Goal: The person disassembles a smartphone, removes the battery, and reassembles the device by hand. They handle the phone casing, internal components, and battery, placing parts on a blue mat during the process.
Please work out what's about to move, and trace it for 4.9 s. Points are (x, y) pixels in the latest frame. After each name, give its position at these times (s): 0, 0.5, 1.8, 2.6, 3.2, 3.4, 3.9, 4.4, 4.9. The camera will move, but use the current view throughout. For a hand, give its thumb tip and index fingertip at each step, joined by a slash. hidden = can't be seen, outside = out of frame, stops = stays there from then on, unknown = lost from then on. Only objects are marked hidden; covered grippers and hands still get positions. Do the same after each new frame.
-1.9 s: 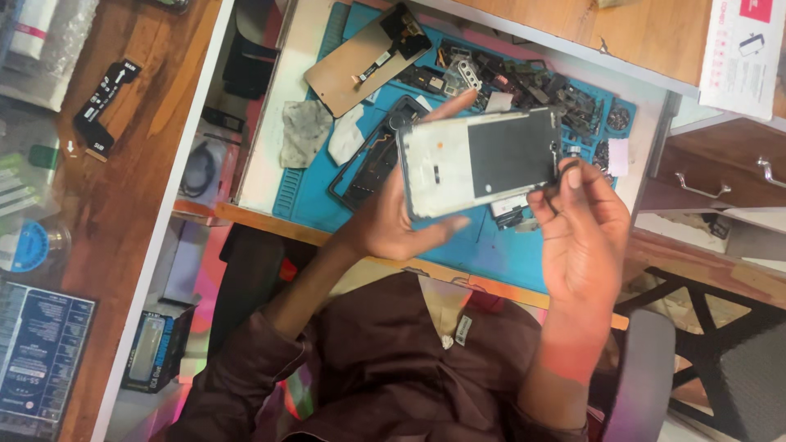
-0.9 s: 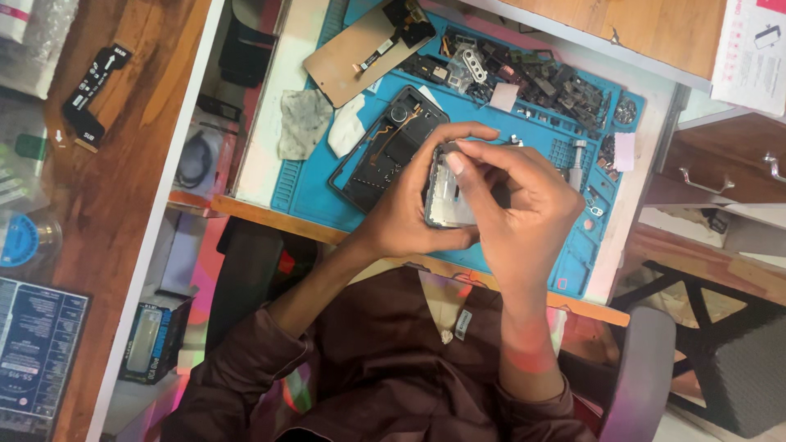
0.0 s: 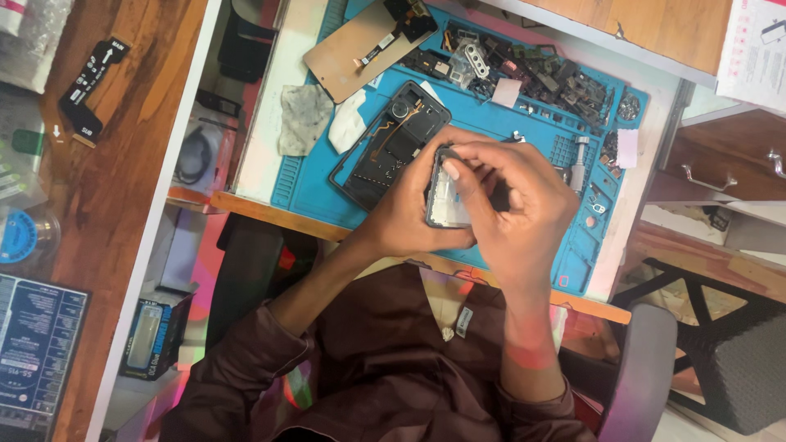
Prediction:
small dark scraper blade: (447, 153) (436, 180) hidden hidden hidden hidden hidden hidden hidden
left hand: (475, 234)/(483, 154) (470, 238)/(479, 153) (470, 243)/(473, 165) (469, 241)/(470, 169) (467, 237)/(472, 167) (466, 235)/(471, 166) (464, 246)/(473, 165) (463, 247)/(472, 170) (475, 253)/(474, 114)
right hand: (452, 165)/(464, 150) (442, 186)/(447, 166) (439, 218)/(437, 204) (441, 218)/(443, 203) (439, 221)/(440, 206) (437, 222)/(437, 209) (438, 221)/(439, 206) (450, 221)/(434, 206) (468, 205)/(468, 186)

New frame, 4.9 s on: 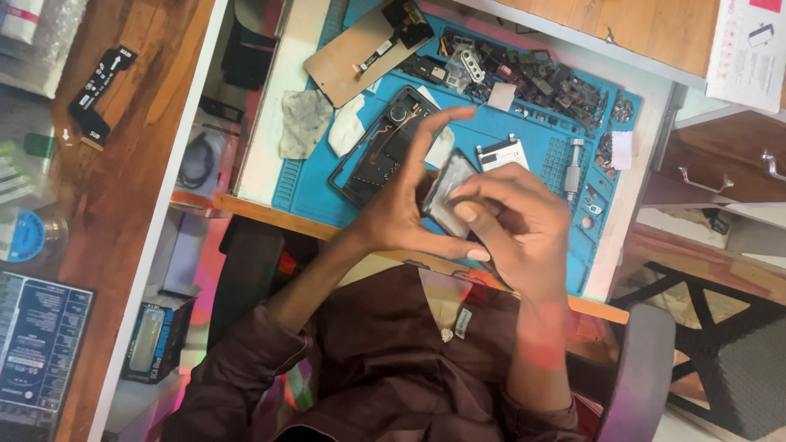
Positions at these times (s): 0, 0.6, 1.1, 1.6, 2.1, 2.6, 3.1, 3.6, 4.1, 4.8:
smartphone mid-frame, silver and black: (464, 204) (451, 203) (420, 168) (415, 166) (414, 157) (414, 165) (417, 158) (435, 177) (434, 178) (444, 193)
small dark scraper blade: hidden (521, 186) (528, 202) (529, 199) (528, 187) (544, 190) (561, 192) (562, 231) (541, 213) (556, 229)
left hand: (469, 252)/(465, 117) (471, 243)/(484, 147) (455, 201)/(457, 132) (450, 182)/(460, 133) (447, 182)/(445, 113) (454, 183)/(451, 125) (451, 186)/(440, 111) (474, 202)/(444, 118) (471, 201)/(443, 121) (401, 146)/(471, 111)
right hand: (462, 205)/(461, 187) (527, 191)/(532, 181) (540, 204)/(536, 194) (471, 191)/(504, 177) (505, 179)/(507, 176) (463, 176)/(476, 173) (537, 173)/(538, 175) (511, 197)/(527, 195) (514, 193)/(515, 190) (522, 207)/(529, 214)

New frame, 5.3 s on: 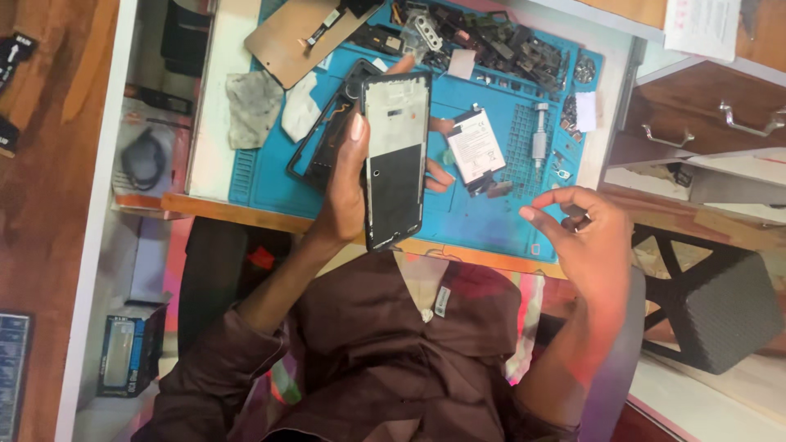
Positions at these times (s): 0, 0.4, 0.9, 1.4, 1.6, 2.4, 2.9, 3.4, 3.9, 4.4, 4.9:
smartphone mid-frame, silver and black: (397, 157) (398, 160) (417, 201) (410, 202) (408, 200) (408, 210) (407, 209) (404, 210) (395, 188) stops
small dark scraper blade: (580, 223) (566, 161) (422, 120) (411, 127) (406, 129) (403, 136) (398, 149) (393, 163) (372, 156) (365, 164) (381, 165)
left hand: (348, 114)/(403, 61) (339, 110)/(409, 73) (390, 137)/(440, 112) (389, 140)/(437, 118) (387, 140)/(438, 125) (384, 145)/(447, 170) (387, 143)/(447, 171) (382, 134)/(428, 131) (361, 119)/(405, 111) (358, 119)/(399, 114) (362, 120)/(413, 110)
right hand: (527, 213)/(539, 204) (577, 167)/(559, 137) (432, 139)/(440, 115) (423, 139)/(429, 118) (416, 139)/(423, 120) (410, 148)/(408, 128) (409, 159)/(406, 136) (406, 173)/(400, 156) (379, 168)/(383, 146) (374, 173)/(374, 151) (384, 172)/(391, 148)

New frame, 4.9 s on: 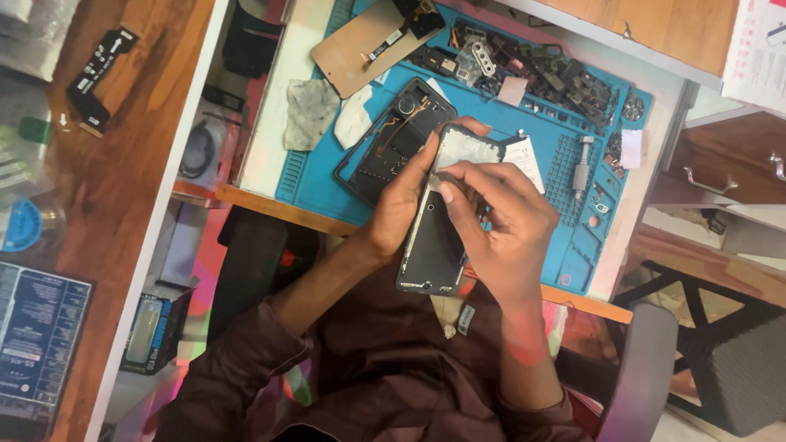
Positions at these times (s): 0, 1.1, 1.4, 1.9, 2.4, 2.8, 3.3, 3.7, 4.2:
smartphone mid-frame, silver and black: (448, 209) (498, 236) (528, 238) (548, 269) (569, 276) (545, 258) (543, 260) (537, 251) (521, 243)
small dark scraper blade: (442, 179) (516, 226) hidden hidden hidden (526, 252) (541, 232) (524, 227) (510, 209)
left hand: (428, 135)/(479, 131) (500, 188)/(512, 137) (517, 163)/(551, 139) (519, 150)/(601, 179) (540, 158)/(628, 195) (528, 145)/(606, 149) (534, 149)/(597, 178) (525, 139)/(593, 160) (510, 131)/(567, 158)
right hand: (445, 187)/(455, 164) (497, 241)/(513, 230) (520, 250)/(527, 240) (629, 233)/(635, 235) (669, 240)/(709, 213) (528, 270)/(563, 258) (536, 241)/(575, 227) (520, 234)/(555, 215) (510, 214)/(533, 191)

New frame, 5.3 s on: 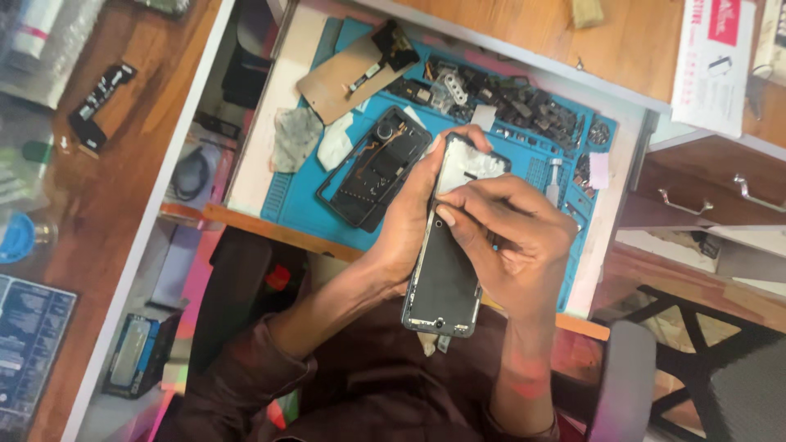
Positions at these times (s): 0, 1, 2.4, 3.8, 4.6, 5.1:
smartphone mid-frame, silver and black: (456, 236) (481, 367) (464, 361) (428, 199) (425, 198) (418, 196)
small dark scraper blade: (441, 201) (468, 347) (439, 368) hidden hidden hidden
left hand: (437, 140)/(480, 151) (478, 261)/(541, 279) (455, 254)/(517, 278) (401, 132)/(450, 136) (398, 128)/(448, 134) (393, 123)/(441, 130)
right hand: (445, 210)/(453, 189) (473, 357)/(494, 341) (443, 370)/(451, 361) (431, 434)/(438, 402) (435, 402)/(442, 380) (429, 428)/(428, 380)

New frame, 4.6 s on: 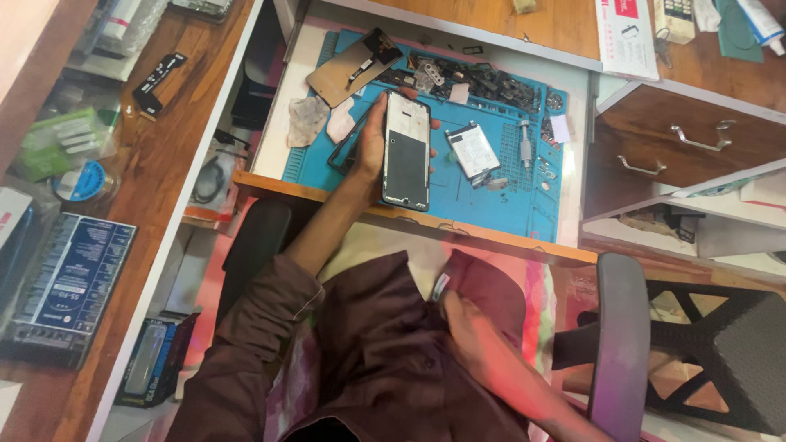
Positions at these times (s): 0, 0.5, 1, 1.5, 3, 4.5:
smartphone mid-frame, silver and black: (407, 151) (401, 151) (403, 148) (402, 153) (424, 174) (428, 176)
left hand: (379, 94)/(415, 97) (374, 92)/(410, 96) (375, 91)/(411, 95) (376, 97)/(411, 98) (412, 103)/(452, 110) (413, 107)/(450, 116)
right hand: (446, 336)/(448, 309) (444, 362)/(436, 318) (427, 331)/(438, 295) (447, 284)/(459, 276) (422, 151)/(426, 138) (412, 170)/(416, 157)

